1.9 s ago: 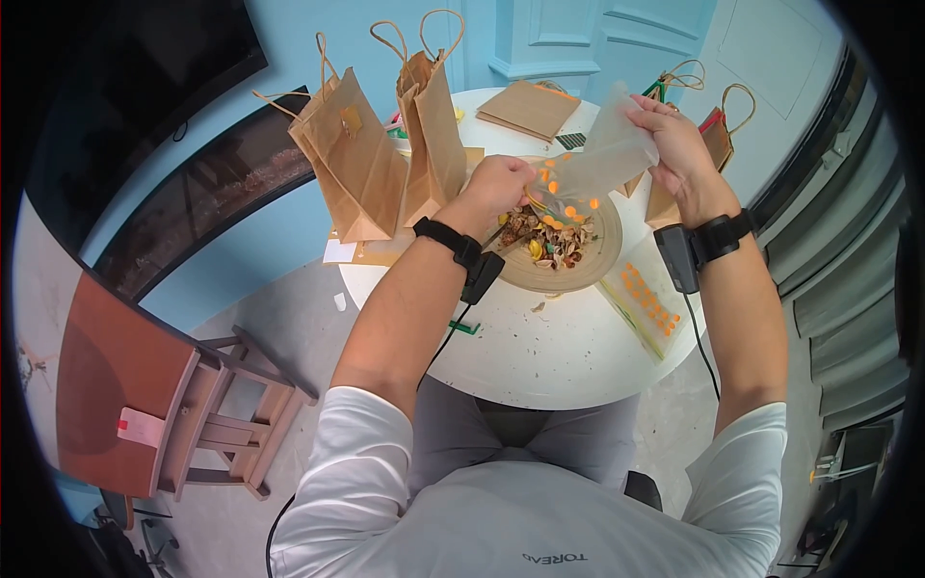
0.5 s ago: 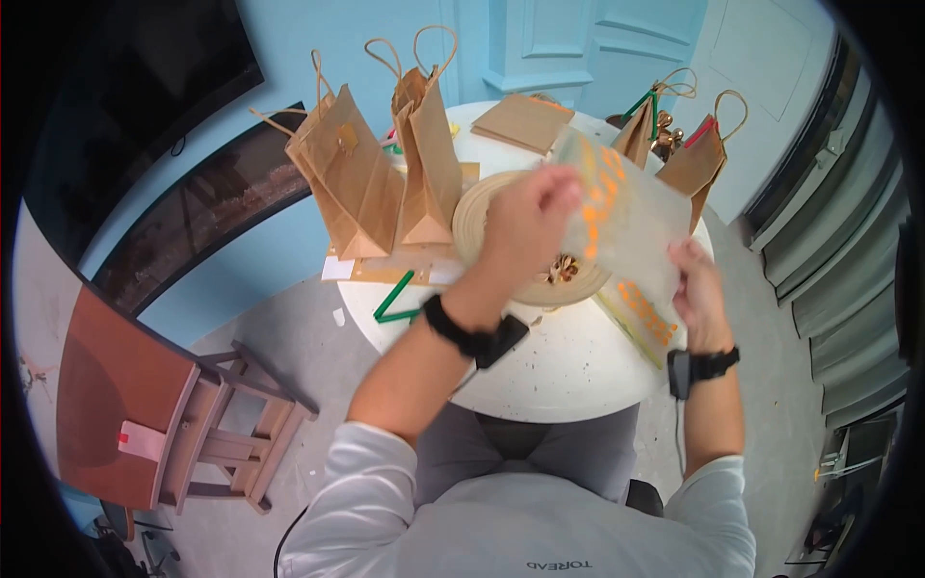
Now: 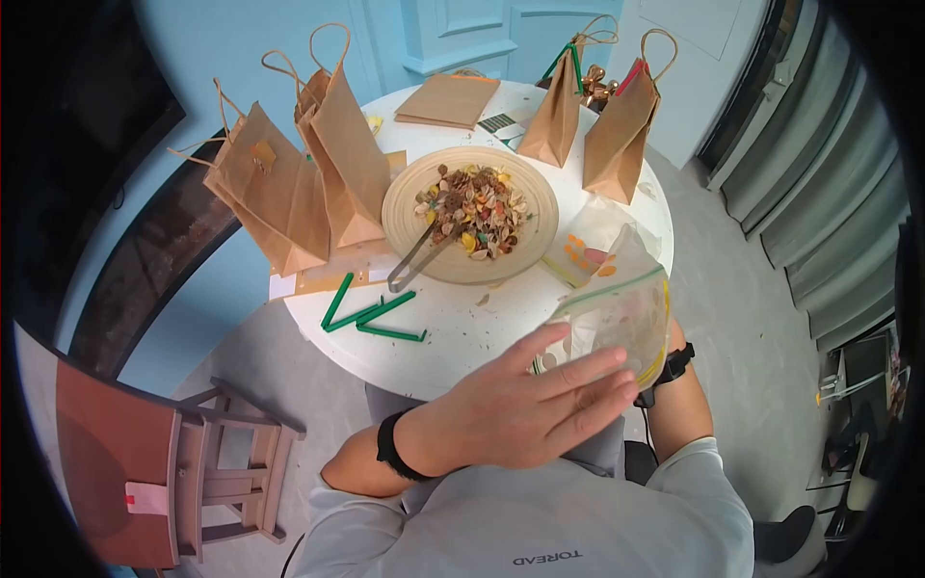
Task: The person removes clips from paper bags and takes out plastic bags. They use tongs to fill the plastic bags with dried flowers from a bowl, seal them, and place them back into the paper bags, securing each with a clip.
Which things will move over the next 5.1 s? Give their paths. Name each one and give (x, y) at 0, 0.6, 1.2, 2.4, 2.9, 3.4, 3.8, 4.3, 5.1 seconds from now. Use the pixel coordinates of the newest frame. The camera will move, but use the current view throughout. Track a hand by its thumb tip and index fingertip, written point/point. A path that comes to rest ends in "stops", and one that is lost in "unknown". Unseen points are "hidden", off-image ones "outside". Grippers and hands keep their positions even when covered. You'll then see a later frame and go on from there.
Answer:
clear zip bag with orange print: (610, 306) (552, 342) (574, 312) (562, 262) (549, 246) (546, 219) (553, 207) (554, 209) (541, 210)
metal tongs: (421, 254) (421, 254) (421, 254) (421, 254) (421, 254) (421, 254) (421, 254) (444, 231) (440, 199)
left hand: (594, 410)/(621, 394) (539, 415)/(549, 396) (549, 376)/(553, 356) (541, 315)/(546, 313) (524, 278)/(528, 274) (495, 257)/(495, 219) (432, 259)/(408, 226) (428, 260)/(418, 241) (417, 229)/(410, 210)
right hand: (612, 269)/(593, 258) (628, 319)/(629, 293) (626, 344)/(628, 325) (588, 315)/(575, 310) (585, 271)/(582, 263) (578, 243)/(571, 232) (581, 237)/(575, 228) (573, 239)/(572, 229) (559, 246)/(555, 238)

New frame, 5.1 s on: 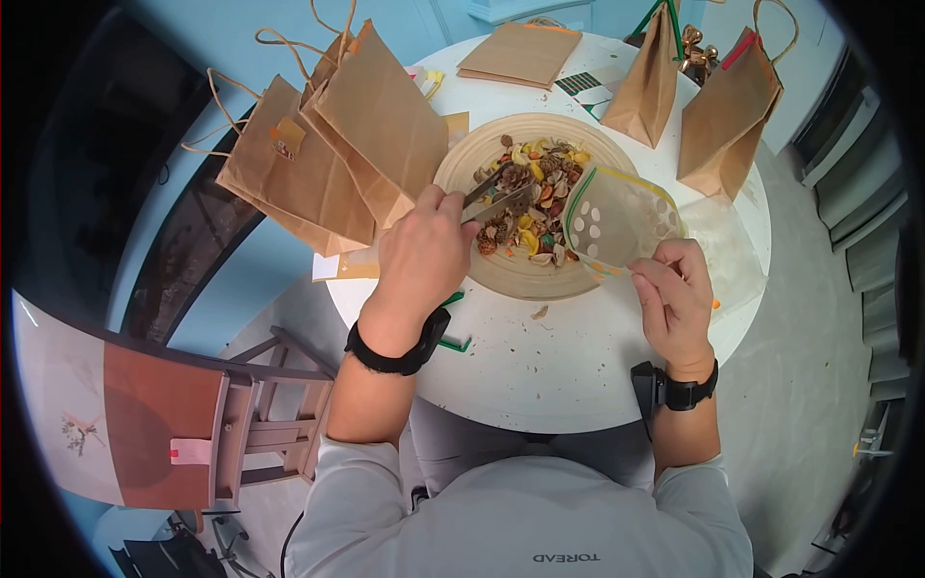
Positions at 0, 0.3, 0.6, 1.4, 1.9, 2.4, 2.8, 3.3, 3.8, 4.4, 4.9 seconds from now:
clear zip bag with orange print: (622, 224) (622, 223) (626, 222) (627, 223) (642, 218) stops
metal tongs: (491, 195) (521, 194) (578, 230) (519, 205) (520, 243) (505, 220) (537, 196) (477, 204) (497, 199) (538, 193) (562, 222)
small brown pine cone: (515, 176) (551, 171) (622, 242) (623, 242) (638, 238) (631, 236) stops
left hand: (464, 227)/(457, 203) (492, 232)/(489, 201) (540, 259)/(549, 220) (486, 237)/(485, 210) (482, 277)/(491, 238) (481, 246)/(481, 220) (504, 232)/(506, 201) (456, 233)/(463, 192) (480, 223)/(487, 192) (501, 218)/(509, 193) (510, 249)/(531, 205)

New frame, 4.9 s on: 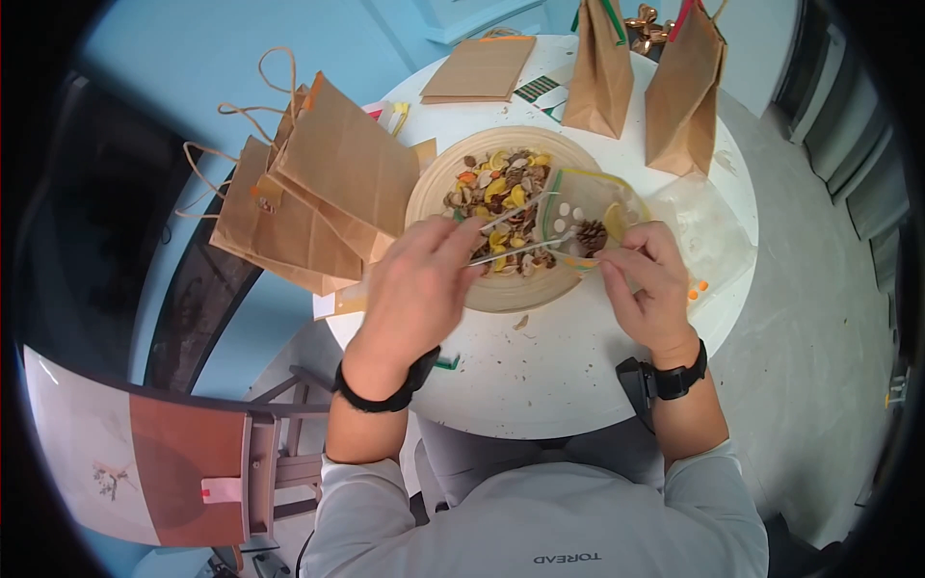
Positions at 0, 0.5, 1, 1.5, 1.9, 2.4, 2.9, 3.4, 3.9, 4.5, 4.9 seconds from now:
clear zip bag with orange print: (594, 220) (591, 218) (592, 219) (593, 219) (610, 207) (606, 206) stops
metal tongs: (510, 236) (448, 261) (455, 255) (543, 228) (506, 289) (513, 244) (491, 232) (549, 229) (489, 252) (484, 231) (477, 224)
left hand: (468, 269)/(477, 224) (427, 298)/(421, 267) (437, 282)/(432, 262) (518, 261)/(517, 224) (472, 320)/(480, 282) (485, 276)/(489, 245) (463, 259)/(467, 232) (511, 260)/(521, 214) (462, 294)/(464, 248) (465, 256)/(467, 231) (450, 252)/(452, 227)
right hand: (610, 263)/(605, 258) (608, 264)/(602, 257) (608, 264)/(604, 258) (608, 265)/(603, 258) (623, 254)/(620, 244) (620, 260)/(616, 249) stops

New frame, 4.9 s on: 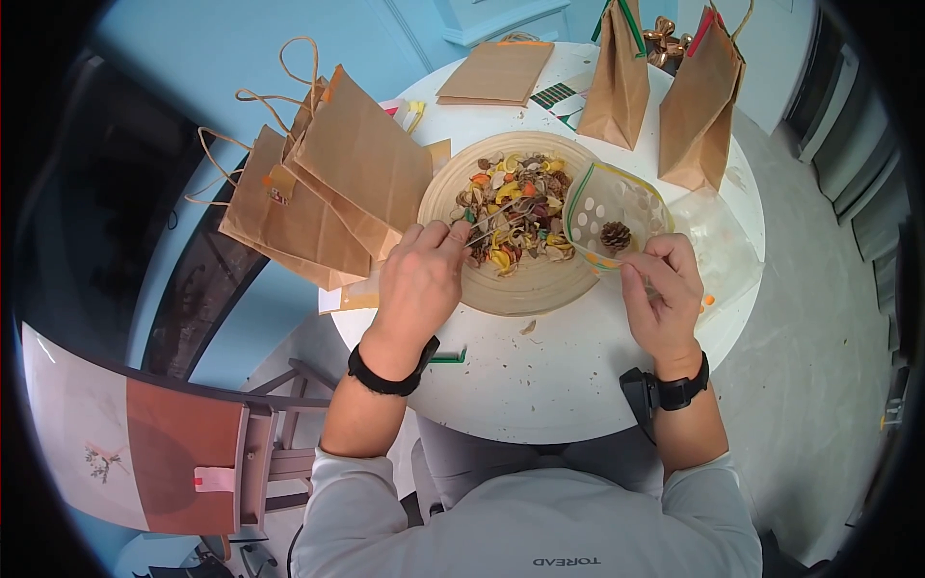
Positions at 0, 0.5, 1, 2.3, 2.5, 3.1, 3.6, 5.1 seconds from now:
metal tongs: (491, 227) (567, 236) (476, 269) (546, 217) (569, 228) (527, 238) (508, 230) (517, 238)
left hand: (462, 254)/(467, 228) (521, 266)/(535, 226) (446, 308)/(451, 265) (505, 248)/(520, 210) (522, 257)/(541, 213) (496, 266)/(499, 230) (478, 254)/(481, 230) (492, 256)/(495, 230)

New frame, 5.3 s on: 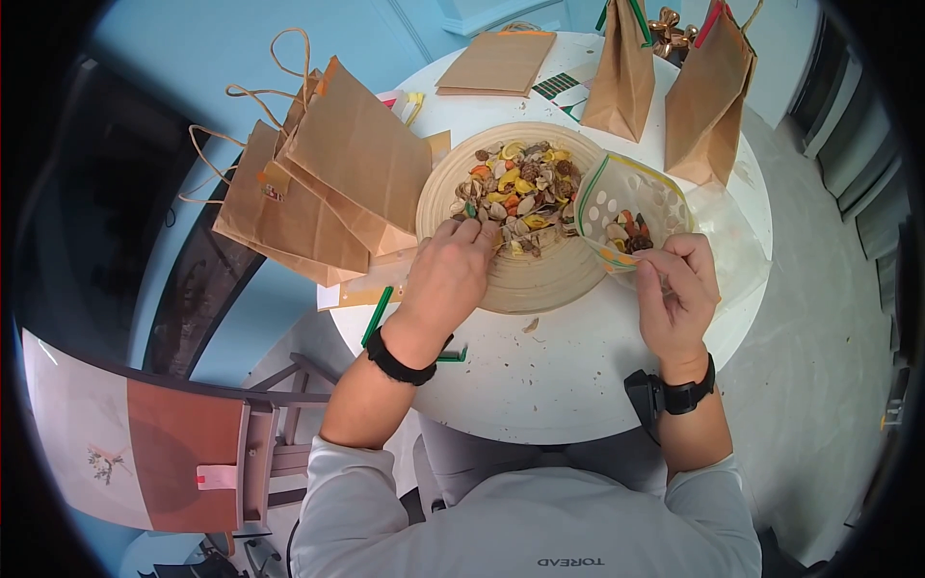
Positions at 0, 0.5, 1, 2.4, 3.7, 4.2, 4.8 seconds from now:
metal tongs: (515, 231) (563, 209) (499, 279) (496, 211) (466, 234) (475, 240) (501, 214)
left hand: (488, 253)/(490, 226) (524, 243)/(533, 202) (460, 309)/(470, 267) (473, 227)/(478, 200) (442, 264)/(436, 240) (458, 269)/(451, 252) (476, 243)/(470, 220)

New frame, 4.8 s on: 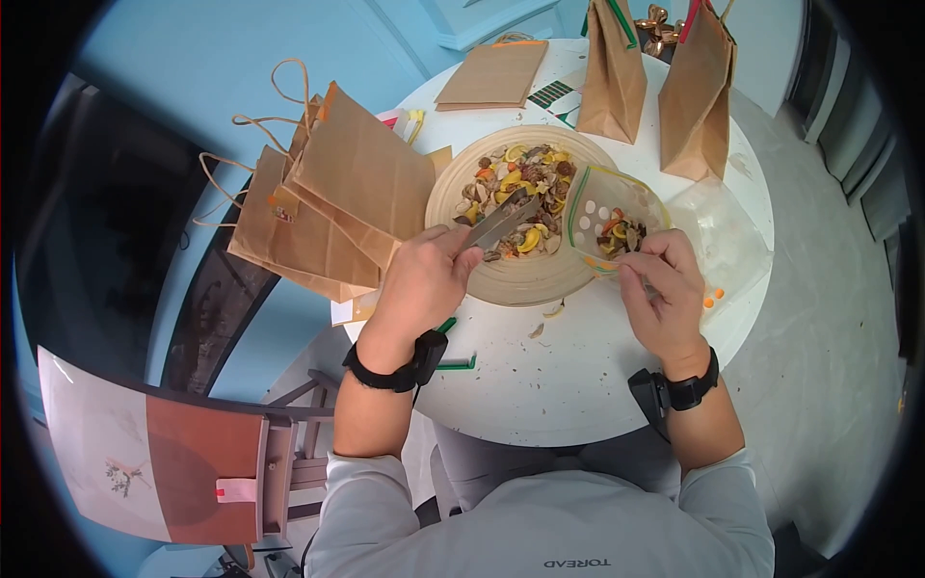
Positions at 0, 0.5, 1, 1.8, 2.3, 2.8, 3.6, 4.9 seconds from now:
clear zip bag with orange print: (619, 218) (623, 217) (623, 217) (622, 217) (653, 207) (651, 206) (631, 212) (635, 210)
metal tongs: (499, 224) (535, 230) (491, 241) (495, 224) (510, 235) (546, 202) (512, 197) (521, 215)
left hand: (477, 253)/(470, 232) (505, 263)/(506, 219) (476, 257)/(475, 227) (477, 246)/(476, 218) (493, 268)/(491, 225) (513, 236)/(517, 208) (480, 235)/(480, 208) (489, 240)/(496, 216)

